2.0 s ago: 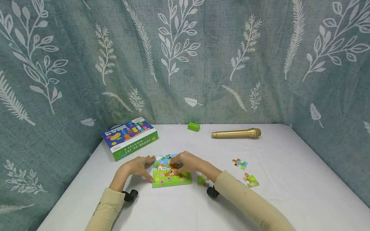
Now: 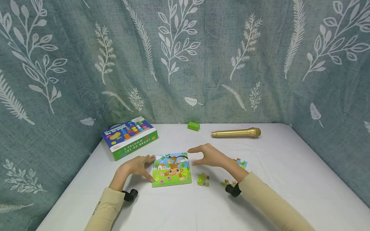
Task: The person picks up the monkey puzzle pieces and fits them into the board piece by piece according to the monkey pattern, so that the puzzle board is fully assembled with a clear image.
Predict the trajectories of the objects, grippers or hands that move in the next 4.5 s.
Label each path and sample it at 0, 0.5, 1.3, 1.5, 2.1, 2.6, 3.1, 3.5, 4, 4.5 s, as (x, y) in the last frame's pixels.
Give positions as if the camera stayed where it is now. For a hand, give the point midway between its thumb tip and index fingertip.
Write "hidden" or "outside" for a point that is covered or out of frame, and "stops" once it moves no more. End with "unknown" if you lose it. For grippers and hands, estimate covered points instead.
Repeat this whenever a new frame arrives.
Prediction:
blue and orange puzzle piece: (241, 163) (241, 163) (241, 163) (241, 163) (240, 163) (240, 163) (240, 162) (238, 161) (226, 156) (208, 156)
right hand: (194, 157) (215, 152) (237, 158) (239, 160) (242, 162) (242, 162) (243, 161) (242, 160) (231, 156) (214, 156)

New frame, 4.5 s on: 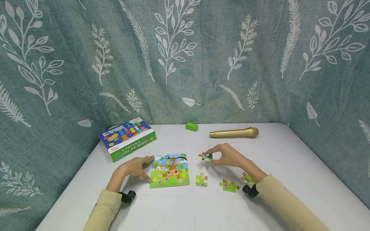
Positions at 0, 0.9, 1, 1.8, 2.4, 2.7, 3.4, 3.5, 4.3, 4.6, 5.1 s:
blue and orange puzzle piece: (206, 157) (182, 167) stops
green corner puzzle piece with two flowers: (201, 181) (201, 181) (201, 181) (201, 181) (201, 181) (201, 181) (201, 180) (201, 180) (195, 177) (184, 178) (170, 180)
right hand: (212, 156) (188, 165) (187, 165) (184, 168) (190, 167) (195, 169) (205, 178) (206, 178) (200, 175) (191, 175) (177, 177)

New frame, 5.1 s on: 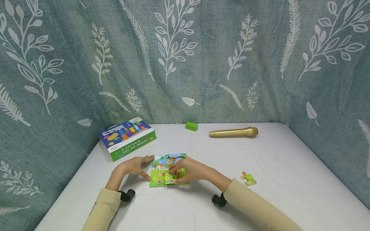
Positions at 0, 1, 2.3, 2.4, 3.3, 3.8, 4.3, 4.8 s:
green corner puzzle piece with two flowers: (170, 179) (157, 179) stops
green puzzle piece with pink flower: (228, 186) (228, 186) (228, 186) (228, 186) (228, 186) (228, 185) (228, 186) (220, 181)
right hand: (177, 176) (164, 177) (181, 173) (184, 172) (220, 178) (228, 182) (227, 183) (220, 177)

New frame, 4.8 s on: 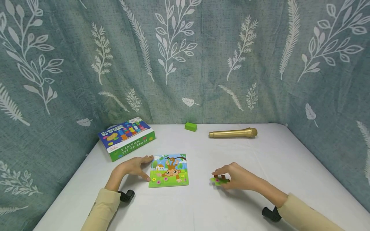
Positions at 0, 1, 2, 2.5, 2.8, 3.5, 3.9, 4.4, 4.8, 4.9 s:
green puzzle piece with pink flower: (220, 182) (185, 179) (170, 180) stops
right hand: (219, 178) (186, 174) (171, 175) (172, 176) (171, 177) (178, 173) (190, 171) (204, 168) (219, 170) (224, 170)

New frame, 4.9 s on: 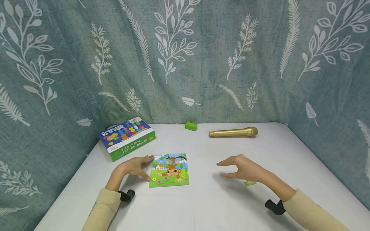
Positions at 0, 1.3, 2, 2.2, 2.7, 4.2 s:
green puzzle piece with monkey paw: (250, 182) (247, 178) (232, 173) (226, 171) (211, 169) (182, 176)
right hand: (224, 169) (246, 176) (232, 171) (226, 169) (212, 168) (183, 175)

